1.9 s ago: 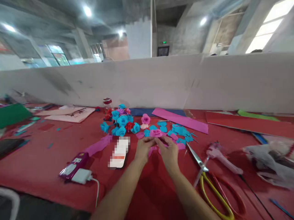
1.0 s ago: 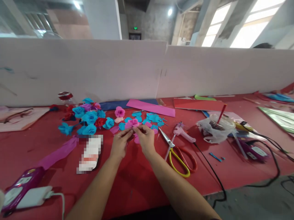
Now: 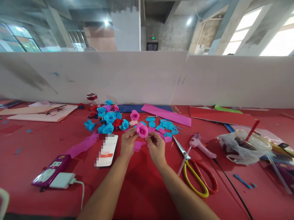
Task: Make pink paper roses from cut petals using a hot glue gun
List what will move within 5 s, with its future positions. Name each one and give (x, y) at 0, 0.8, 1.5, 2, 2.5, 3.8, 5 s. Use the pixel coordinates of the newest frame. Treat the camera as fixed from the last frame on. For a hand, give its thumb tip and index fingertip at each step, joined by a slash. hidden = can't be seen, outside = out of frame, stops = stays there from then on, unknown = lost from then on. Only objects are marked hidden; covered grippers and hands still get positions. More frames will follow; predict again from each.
pink paper rose: (142, 130) (145, 132) (142, 129) (142, 129) (141, 128) (122, 121) (133, 127)
pink paper petal: (137, 147) (137, 147) (137, 147) (137, 147) (137, 147) (137, 145) (140, 139)
right hand: (146, 135)/(146, 135) (152, 131)/(151, 135) (147, 134)/(147, 137) (148, 133)/(147, 137) (147, 135)/(146, 137) (141, 144)/(141, 142) (145, 139)/(144, 136)

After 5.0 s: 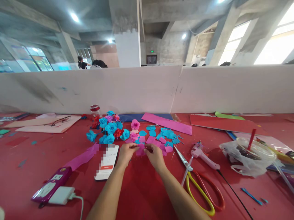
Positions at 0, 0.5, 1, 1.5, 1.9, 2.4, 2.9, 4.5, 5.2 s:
pink paper rose: (133, 137) (134, 136) (132, 136) (134, 151) (135, 139) (138, 141) (140, 144) (134, 154) (134, 153)
pink paper petal: (141, 150) (141, 147) (142, 147) (148, 146) (144, 148) (146, 144) (153, 155) (158, 171) (158, 171)
pink hot glue gun: (203, 155) (203, 155) (203, 155) (203, 155) (203, 155) (203, 155) (203, 155) hidden (179, 177)
left hand: (141, 147)/(140, 145) (140, 145)/(138, 145) (138, 145)/(136, 143) (139, 143)/(137, 139) (144, 146)/(143, 146) unknown
right hand: (145, 149)/(144, 146) (147, 148)/(145, 146) (146, 148)/(146, 145) (148, 144)/(148, 143) (145, 148)/(145, 144) (148, 146)/(146, 145) (160, 152)/(158, 152) unknown

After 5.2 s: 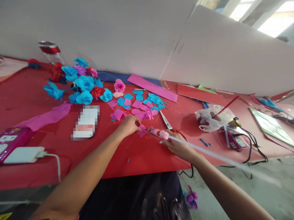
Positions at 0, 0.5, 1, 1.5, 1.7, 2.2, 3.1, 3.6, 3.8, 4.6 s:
pink paper rose: (118, 115) (118, 115) (115, 115) (139, 108) (140, 110) (142, 109) (130, 98) (129, 103) (128, 101) (133, 103)
pink paper petal: (142, 130) (142, 130) (141, 117) (146, 113) (147, 113) (149, 114) (160, 94) (152, 98) (150, 99) (148, 102)
pink hot glue gun: (161, 134) (159, 142) (181, 117) (182, 120) stops
left hand: (139, 130)/(140, 127) (140, 130)/(140, 128) (138, 116)/(138, 115) (138, 115)/(137, 109) (138, 116)/(137, 109) (141, 116)/(139, 111) (130, 102)/(133, 103) (139, 107)/(135, 111) (138, 107)/(136, 112) (141, 108)/(139, 109)
right hand: (160, 139)/(162, 140) (164, 146)/(166, 143) (185, 122)/(182, 120) (140, 116)/(137, 114) (138, 118)/(138, 117) (138, 116)/(139, 119) (167, 94)/(165, 92) (161, 94)/(157, 96) (158, 95)/(154, 96) (153, 98)/(149, 101)

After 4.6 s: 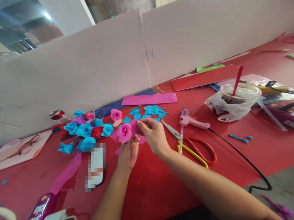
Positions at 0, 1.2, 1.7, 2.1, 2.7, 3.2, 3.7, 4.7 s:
pink paper petal: (135, 126) (135, 127) (134, 127) (131, 128) (130, 130) (131, 131) (128, 129) (132, 126)
left hand: (133, 134)/(133, 135) (134, 134)/(132, 128) (133, 134)/(131, 131) (132, 134)/(131, 129) (131, 135)/(131, 135) (132, 137)/(130, 137) (129, 136)/(128, 132) (128, 135)/(128, 134)
right hand: (137, 121)/(137, 125) (136, 123)/(137, 127) (135, 124)/(135, 129) (136, 126)/(134, 125) (132, 136)/(129, 125) (130, 136)/(129, 126) (133, 132)/(131, 121) (129, 134)/(128, 132)

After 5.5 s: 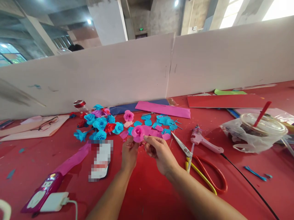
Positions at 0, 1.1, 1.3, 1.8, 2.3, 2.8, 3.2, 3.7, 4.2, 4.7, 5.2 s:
pink paper petal: (147, 131) (146, 132) (147, 132) (150, 132) (148, 132) (147, 134) (147, 135) (146, 137) (146, 137) hidden hidden
right hand: (145, 136)/(146, 147) (142, 139)/(143, 149) (148, 135)/(147, 145) (144, 136)/(147, 140) (144, 138)/(146, 141) (143, 140)/(145, 146) (141, 141)/(140, 138) (141, 142)/(140, 144) (142, 140)/(139, 142) (142, 137)/(140, 140) (144, 138)/(146, 132)

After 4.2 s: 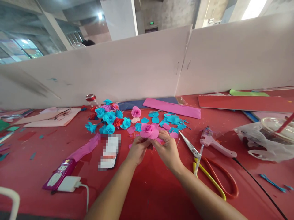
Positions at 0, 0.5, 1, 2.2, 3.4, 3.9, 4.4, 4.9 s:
pink paper rose: (149, 131) (147, 129) (147, 130) (149, 130) (149, 127) (143, 125) (146, 125) (140, 126)
left hand: (152, 138)/(152, 141) (151, 139)/(151, 140) (152, 139)/(151, 141) (151, 136)/(149, 130) (150, 134)/(150, 132) (146, 132)/(148, 132) (147, 132)/(148, 131) (144, 131)/(144, 132)
right hand: (151, 137)/(148, 138) (151, 133)/(149, 136) (153, 134)/(155, 129) (154, 137)/(155, 130) (151, 135)/(150, 135) (150, 142)/(148, 136) (150, 136)/(149, 134) (158, 130)/(156, 135)

